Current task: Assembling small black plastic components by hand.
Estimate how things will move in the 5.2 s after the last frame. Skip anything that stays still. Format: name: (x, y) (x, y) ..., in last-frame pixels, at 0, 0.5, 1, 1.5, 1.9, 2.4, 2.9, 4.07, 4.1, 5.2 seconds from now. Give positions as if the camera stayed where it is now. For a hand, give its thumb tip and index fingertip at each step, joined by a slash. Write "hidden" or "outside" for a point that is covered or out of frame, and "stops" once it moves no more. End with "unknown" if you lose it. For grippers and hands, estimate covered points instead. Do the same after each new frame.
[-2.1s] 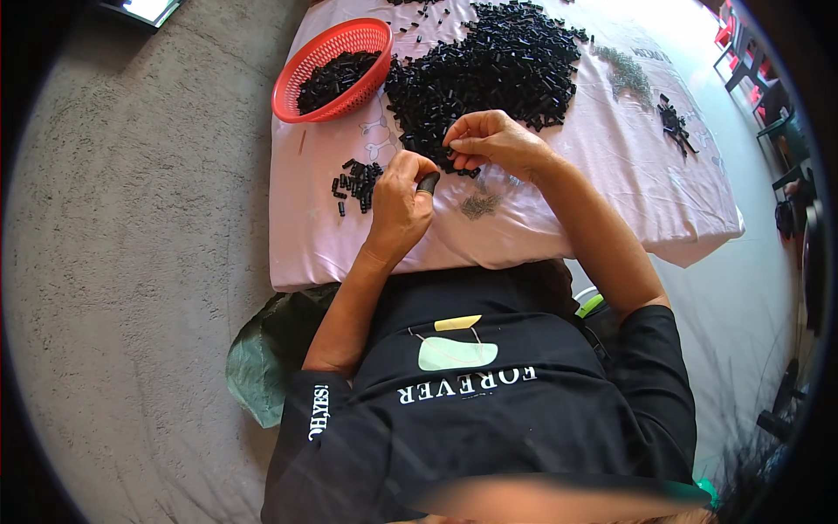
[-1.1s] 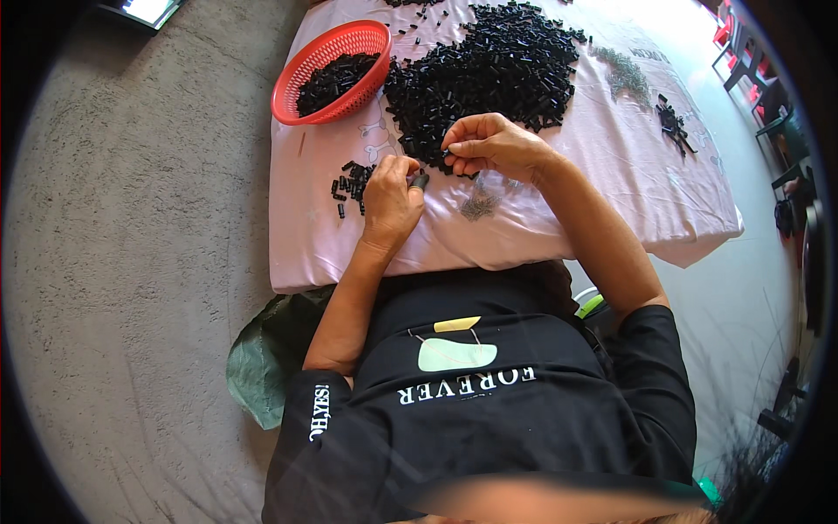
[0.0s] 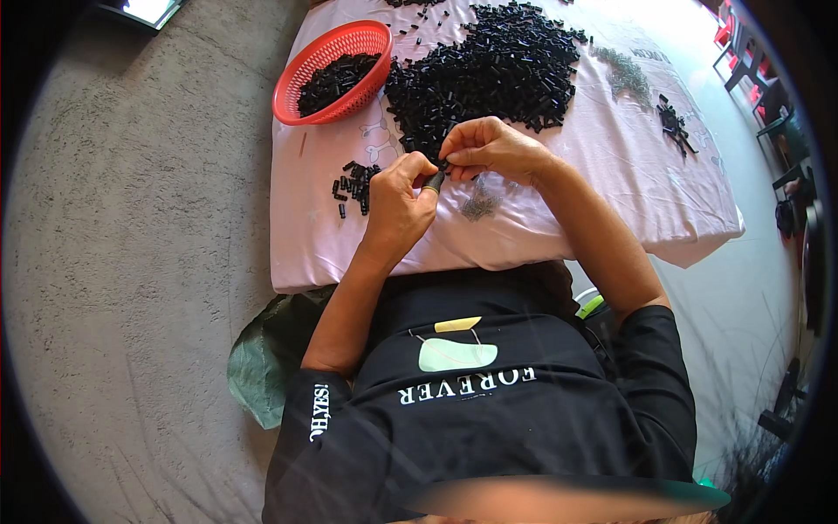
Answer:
small black plastic piece: (443, 165) (441, 167) (444, 171) (444, 173) (448, 181) (447, 182) (444, 183) hidden hidden hidden
left hand: (425, 185)/(430, 172) (429, 189)/(429, 180) (429, 191)/(430, 181) (444, 190)/(435, 174) (454, 193)/(449, 166) (444, 195)/(446, 168) (451, 194)/(446, 173) (365, 184)/(365, 165) (363, 184)/(364, 166) (443, 183)/(453, 173)
right hand: (448, 156)/(442, 157) (446, 160)/(441, 161) (447, 162)/(443, 164) (447, 163)/(434, 157) (450, 173)/(430, 157) (449, 177)/(430, 162) (448, 185)/(426, 164) (452, 140)/(439, 134) (453, 140)/(441, 135) (479, 156)/(474, 151)

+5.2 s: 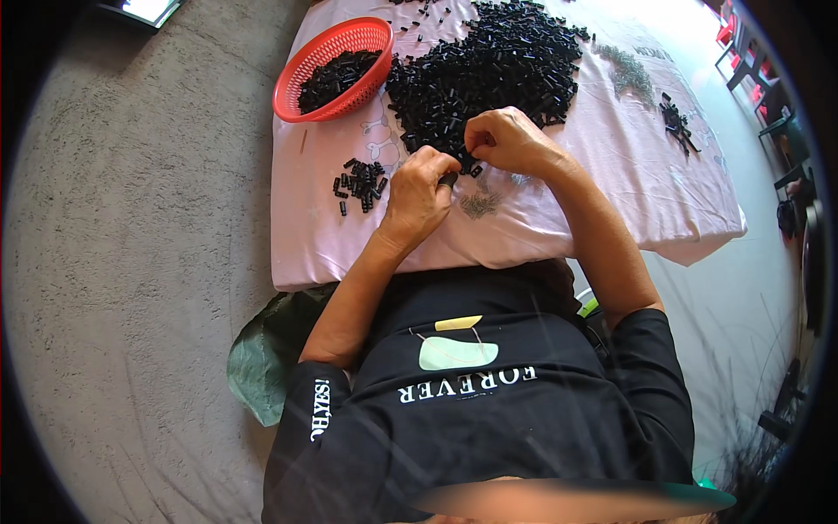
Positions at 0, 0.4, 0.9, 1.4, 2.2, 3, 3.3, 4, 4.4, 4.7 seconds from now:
small black plastic piece: hidden (471, 168) (468, 168) (462, 168) (450, 163) (448, 155) (449, 148) (453, 136) stops
left hand: (445, 181)/(455, 171) (446, 181)/(458, 168) (439, 195)/(447, 188) (437, 204)/(445, 193) (432, 182)/(437, 168) (440, 181)/(440, 172) (436, 200)/(435, 196) (432, 180)/(449, 166) (442, 177)/(454, 167) (445, 181)/(456, 172)
right hand: (481, 154)/(475, 148) (484, 169)/(478, 161) (481, 172)/(474, 161) (475, 166)/(467, 163) (457, 166)/(446, 164) (452, 156)/(447, 154) (455, 145)/(449, 144) (458, 133)/(450, 130) stops

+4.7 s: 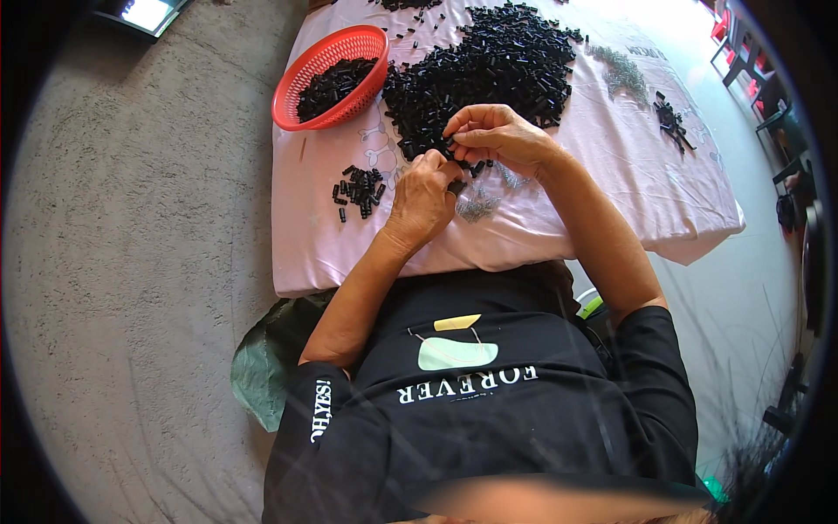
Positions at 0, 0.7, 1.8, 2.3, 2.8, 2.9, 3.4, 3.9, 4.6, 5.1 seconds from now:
small black plastic piece: (449, 141) (446, 150) (444, 160) (447, 160) (445, 154) (446, 155) (446, 151) (443, 150) (446, 156) (442, 158)
left hand: (443, 186)/(453, 177) (435, 172)/(431, 160) (432, 178)/(436, 168) (438, 178)/(438, 168) (429, 174)/(436, 158) (428, 177)/(439, 158) (435, 175)/(438, 155) (421, 174)/(431, 157) (429, 178)/(438, 162) (449, 176)/(442, 144)
right hand: (457, 137)/(446, 134) (452, 143)/(442, 139) (450, 154)/(442, 152) (454, 156)/(443, 154) (450, 149)/(445, 146) (452, 149)/(447, 146) (453, 153)/(448, 149) (449, 146)/(445, 141) (451, 155)/(446, 152) (448, 154)/(429, 136)

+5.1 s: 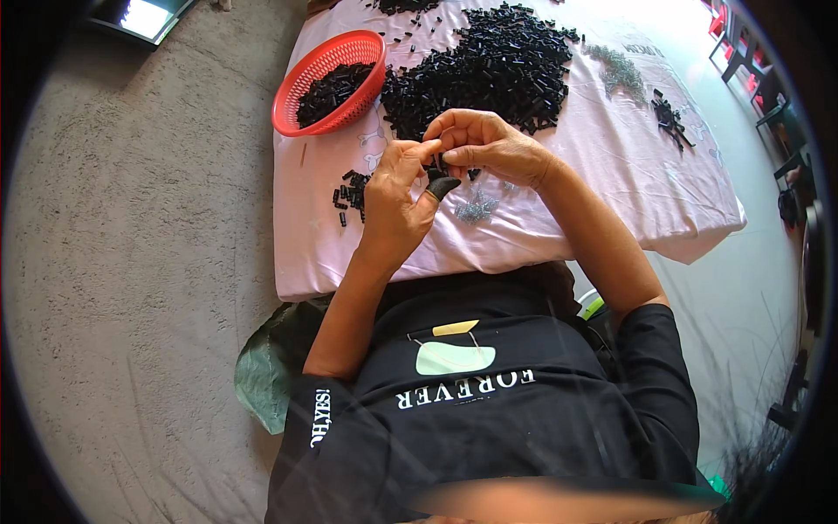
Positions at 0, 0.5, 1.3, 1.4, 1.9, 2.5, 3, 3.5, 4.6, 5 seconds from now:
small black plastic piece: (439, 161) (442, 172) (383, 179) (373, 184) hidden hidden hidden hidden hidden hidden
small black plastic piece: hidden hidden hidden hidden hidden (450, 147) (438, 164) (439, 163) (450, 125) (451, 132)
left hand: (447, 180)/(438, 148) (446, 183)/(445, 158) (383, 190)/(385, 170) (377, 191)/(376, 174) (397, 191)/(405, 180) (415, 183)/(421, 170) (431, 174)/(430, 157) (429, 173)/(430, 152) (451, 181)/(469, 169) (428, 190)/(439, 182)
right hand: (445, 157)/(426, 140) (445, 166)/(424, 140) (447, 140)/(438, 138) (447, 142)/(439, 142) (451, 136)/(451, 140) (451, 142)/(449, 145) (443, 162)/(441, 162) (444, 164)/(443, 162) (456, 118)/(451, 114) (452, 126)/(449, 123)

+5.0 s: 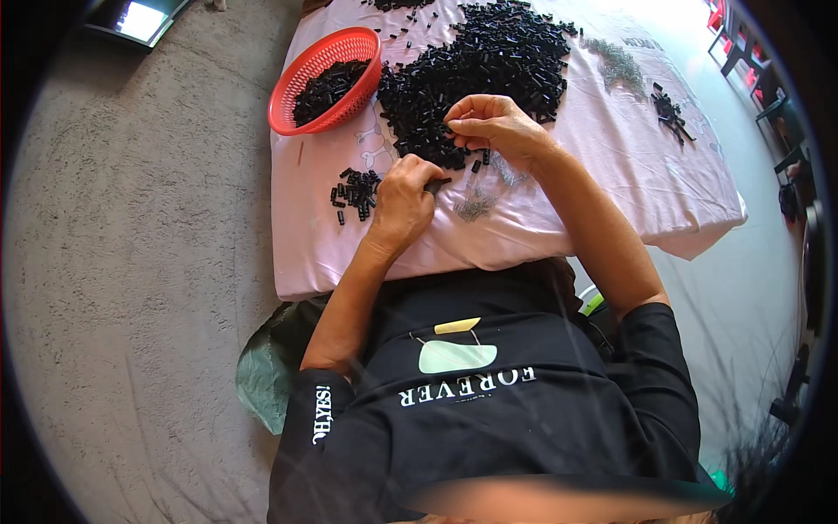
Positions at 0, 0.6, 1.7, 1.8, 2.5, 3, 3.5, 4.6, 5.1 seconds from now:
small black plastic piece: (448, 128) (440, 138) (438, 149) (442, 146) (440, 149) (438, 155) (439, 161) (440, 171) (365, 175)
left hand: (426, 187)/(437, 178) (416, 207)/(431, 196) (424, 169)/(427, 157) (425, 174)/(432, 164) (419, 178)/(424, 161) (419, 178)/(428, 161) (422, 182)/(434, 169) (435, 187)/(441, 160) (368, 182)/(364, 163)
right hand: (449, 122)/(446, 120) (447, 132)/(441, 133) (444, 144)/(435, 146) (447, 140)/(437, 141) (446, 142)/(437, 142) (444, 147)/(434, 148) (442, 156)/(433, 158) (444, 166)/(432, 155) (448, 127)/(442, 130)

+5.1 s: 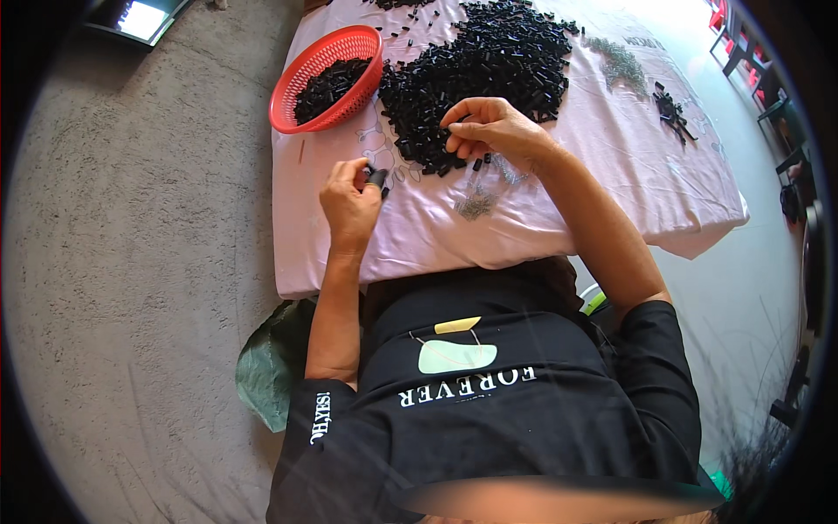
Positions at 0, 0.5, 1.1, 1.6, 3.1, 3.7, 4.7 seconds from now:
small black plastic piece: hidden hidden (444, 154) (455, 127) (448, 140) (447, 141) (445, 153)
left hand: (370, 180)/(366, 161) (404, 172)/(413, 159) (432, 166)/(439, 150) (422, 175)/(434, 164) (432, 201)/(438, 189) (440, 212)/(453, 200) (422, 189)/(433, 171)
right hand: (449, 126)/(444, 128) (459, 127)/(454, 131) (451, 152)/(451, 149) (458, 124)/(449, 123) (447, 133)/(448, 141) (446, 132)/(447, 142) (446, 148)/(441, 154)

